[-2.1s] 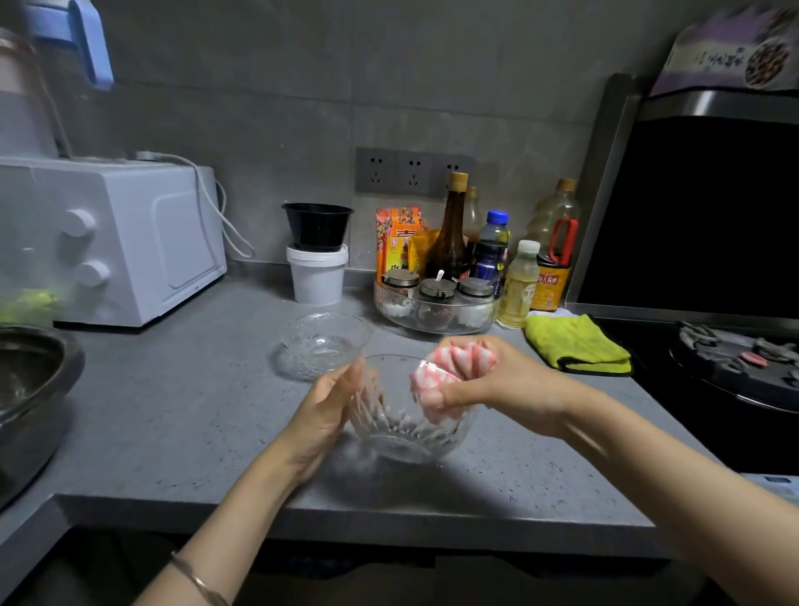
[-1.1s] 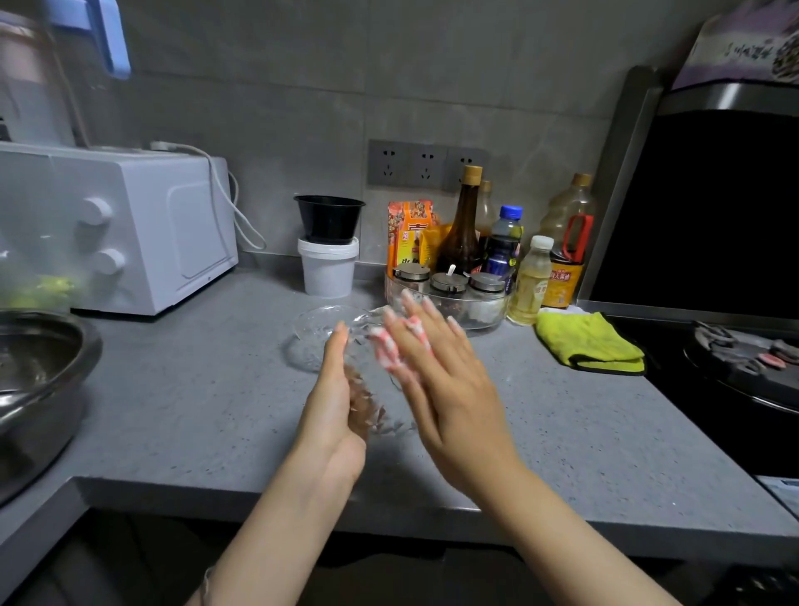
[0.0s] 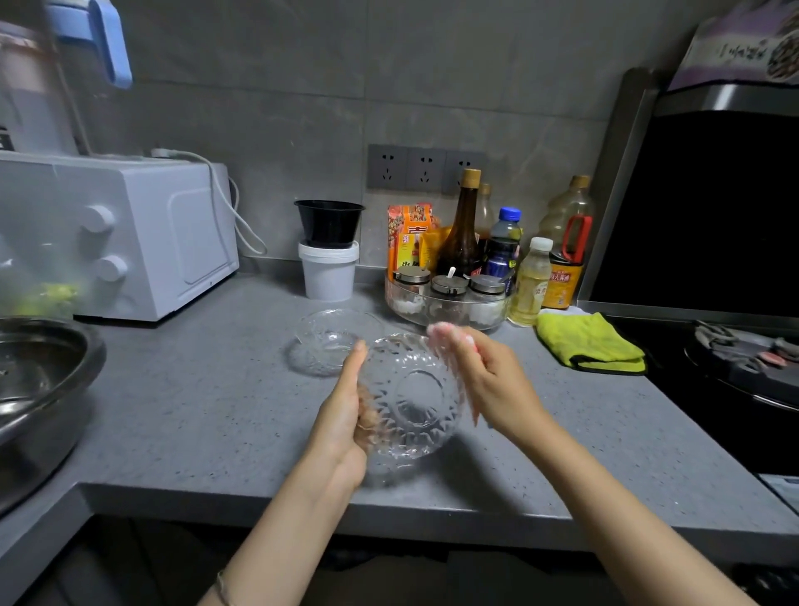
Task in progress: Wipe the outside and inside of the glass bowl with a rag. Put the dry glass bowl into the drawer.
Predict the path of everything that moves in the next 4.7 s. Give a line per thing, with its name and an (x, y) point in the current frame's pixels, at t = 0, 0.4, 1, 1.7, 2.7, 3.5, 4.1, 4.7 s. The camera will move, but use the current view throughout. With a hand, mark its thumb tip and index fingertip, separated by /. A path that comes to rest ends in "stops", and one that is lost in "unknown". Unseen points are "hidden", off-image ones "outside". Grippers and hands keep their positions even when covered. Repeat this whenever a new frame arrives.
cut-pattern glass bowl: (404, 396) (405, 403) (763, 496) outside outside outside outside outside
pink and white striped rag: (449, 340) (485, 411) (559, 451) stops
left hand: (376, 335)/(398, 364) (371, 345)/(368, 387) (735, 402)/(693, 429) outside outside outside outside outside
right hand: (448, 328)/(425, 328) (483, 416)/(477, 404) outside/(740, 437) outside outside outside outside outside

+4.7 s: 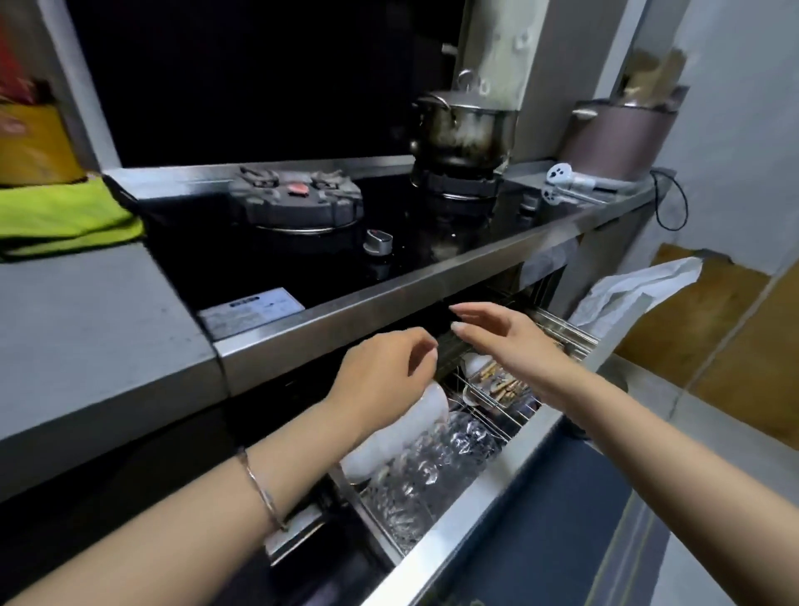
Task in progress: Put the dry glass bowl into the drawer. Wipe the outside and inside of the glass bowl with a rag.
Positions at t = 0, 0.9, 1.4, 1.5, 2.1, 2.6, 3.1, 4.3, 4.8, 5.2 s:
left hand: (435, 347)/(440, 343) outside outside outside outside unknown
right hand: (453, 327)/(445, 309) outside outside outside outside unknown

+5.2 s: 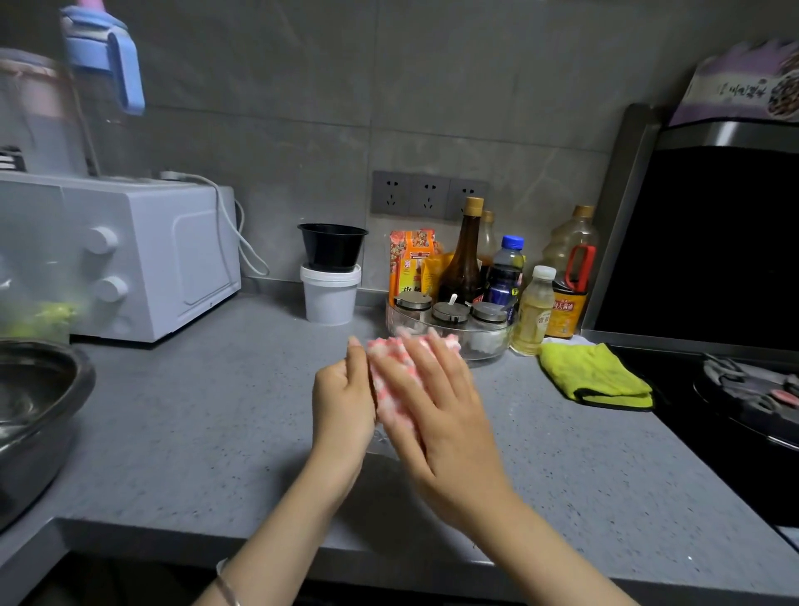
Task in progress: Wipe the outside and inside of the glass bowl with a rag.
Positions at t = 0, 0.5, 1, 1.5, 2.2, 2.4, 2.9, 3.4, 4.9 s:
smooth clear glass bowl: (390, 406) (408, 411) (383, 390) (394, 393) (400, 400) (384, 390) (406, 391) (420, 413) (407, 414)
pink and white striped rag: (402, 375) (437, 370) (422, 355) (428, 356) (433, 358) (411, 360) (451, 360) (432, 366) (440, 370)
left hand: (354, 335)/(390, 376) (351, 350)/(372, 398) (327, 320)/(335, 370) (329, 335)/(343, 386) (353, 319)/(359, 378) (343, 317)/(358, 375) (339, 338)/(349, 390) (400, 322)/(409, 393) (381, 320)/(381, 385)
right hand: (392, 393)/(381, 340) (426, 327)/(448, 379) (427, 365)/(411, 315) (432, 338)/(406, 326) (438, 343)/(406, 330) (401, 381)/(392, 322) (454, 327)/(425, 352) (423, 333)/(431, 381) (443, 338)/(419, 363)

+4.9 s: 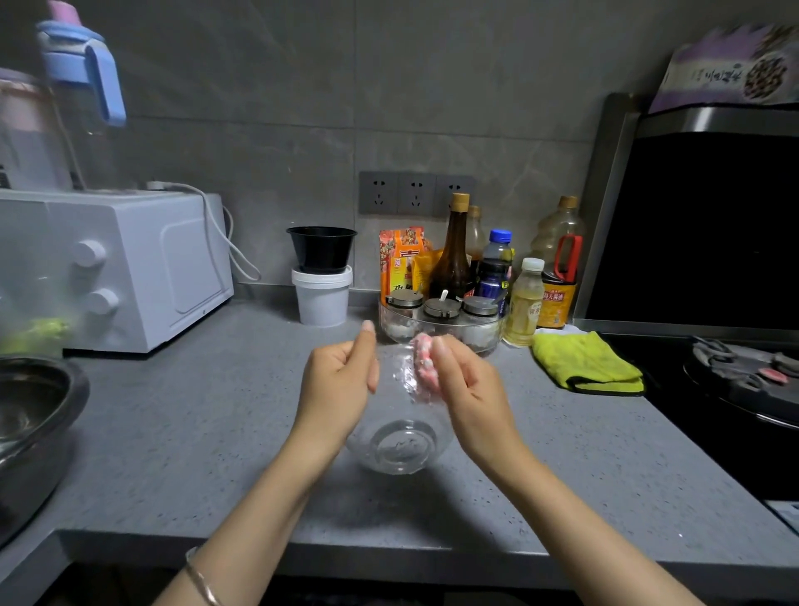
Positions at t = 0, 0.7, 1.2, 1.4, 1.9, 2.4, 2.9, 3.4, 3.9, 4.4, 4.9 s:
smooth clear glass bowl: (399, 410) (403, 395) (411, 417) (404, 411) (407, 396) (415, 387) (384, 414) (392, 400) (382, 408) (385, 421) (390, 416)
pink and white striped rag: (427, 365) (440, 364) (422, 377) (440, 373) (444, 355) (465, 372) (399, 394) (372, 438) (418, 399) stops
left hand: (368, 319)/(370, 383) (341, 330)/(348, 387) (398, 332)/(401, 404) (351, 332)/(364, 392) (340, 355)/(355, 396) (353, 359)/(388, 387) (348, 393)/(370, 361) (346, 396)/(364, 359) (346, 383)/(368, 353) (349, 396)/(374, 364) (356, 392)/(379, 358)
right hand: (429, 333)/(406, 359) (442, 322)/(416, 354) (413, 340)/(420, 391) (449, 365)/(417, 338) (455, 334)/(432, 310) (476, 333)/(458, 375) (393, 387)/(387, 382) (358, 497)/(365, 423) (419, 457)/(407, 420) (433, 458)/(415, 439) (436, 442)/(415, 428)

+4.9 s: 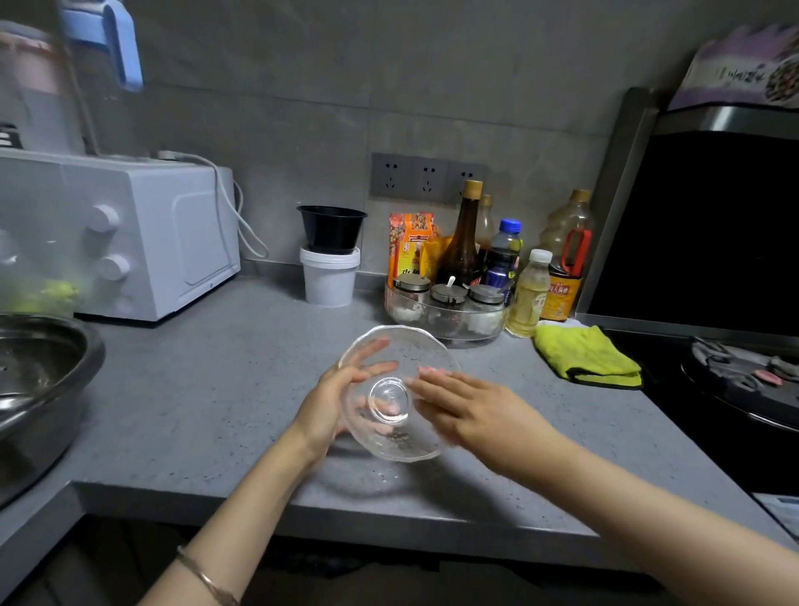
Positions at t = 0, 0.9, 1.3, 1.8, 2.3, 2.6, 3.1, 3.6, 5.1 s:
smooth clear glass bowl: (397, 392) (402, 375) (411, 370) (413, 369) (414, 370) (407, 391) (414, 395) (416, 387) (392, 389)
pink and white striped rag: (429, 380) (386, 422) (400, 419) (406, 413) (411, 413) (421, 438) (424, 423) (397, 424) (396, 337)
left hand: (365, 367)/(389, 336) (371, 363)/(387, 327) (389, 373)/(387, 329) (393, 375)/(393, 329) (390, 366)/(400, 328) (369, 356)/(393, 337) (380, 379)/(411, 346) (379, 375)/(406, 340) (351, 330)/(360, 362)
right hand: (442, 419)/(420, 406) (380, 428)/(362, 414) (396, 423)/(382, 414) (407, 423)/(390, 413) (408, 426)/(397, 422) (421, 484)/(406, 430) (431, 505)/(404, 414) (374, 485)/(378, 380) (384, 368)/(375, 311)

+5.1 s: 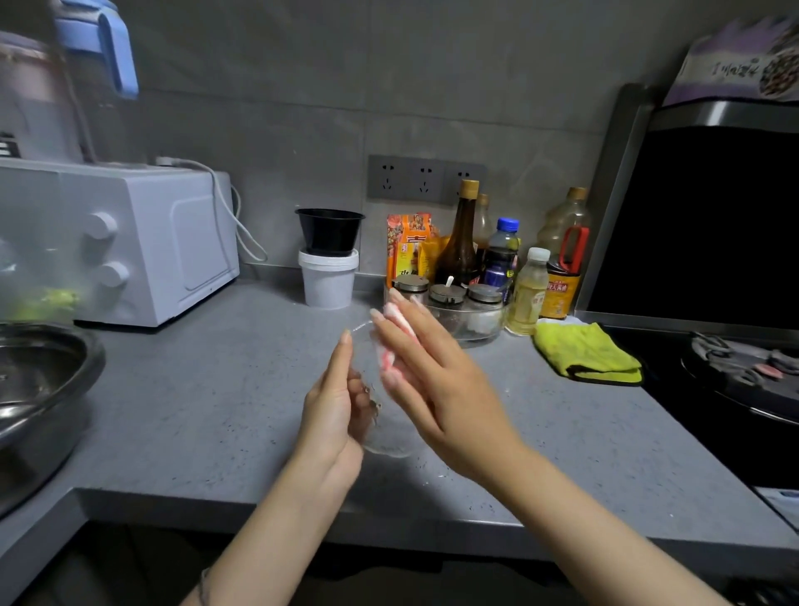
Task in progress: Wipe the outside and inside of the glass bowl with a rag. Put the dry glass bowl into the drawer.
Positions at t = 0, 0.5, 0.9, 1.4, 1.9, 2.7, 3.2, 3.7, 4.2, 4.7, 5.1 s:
smooth clear glass bowl: (392, 390) (378, 371) (383, 372) (399, 401) (588, 444) outside outside outside outside outside outside
pink and white striped rag: (393, 337) (406, 350) (415, 352) (513, 378) (582, 458) hidden hidden hidden hidden hidden hidden
left hand: (349, 332)/(359, 364) (330, 321)/(340, 361) (341, 321)/(346, 359) (368, 336)/(368, 357) (555, 369)/(542, 403) outside outside outside outside outside outside
right hand: (382, 369)/(373, 312) (407, 371)/(395, 333) (415, 376)/(403, 340) (500, 398)/(495, 373) (666, 390)/(612, 371) outside outside outside outside outside outside

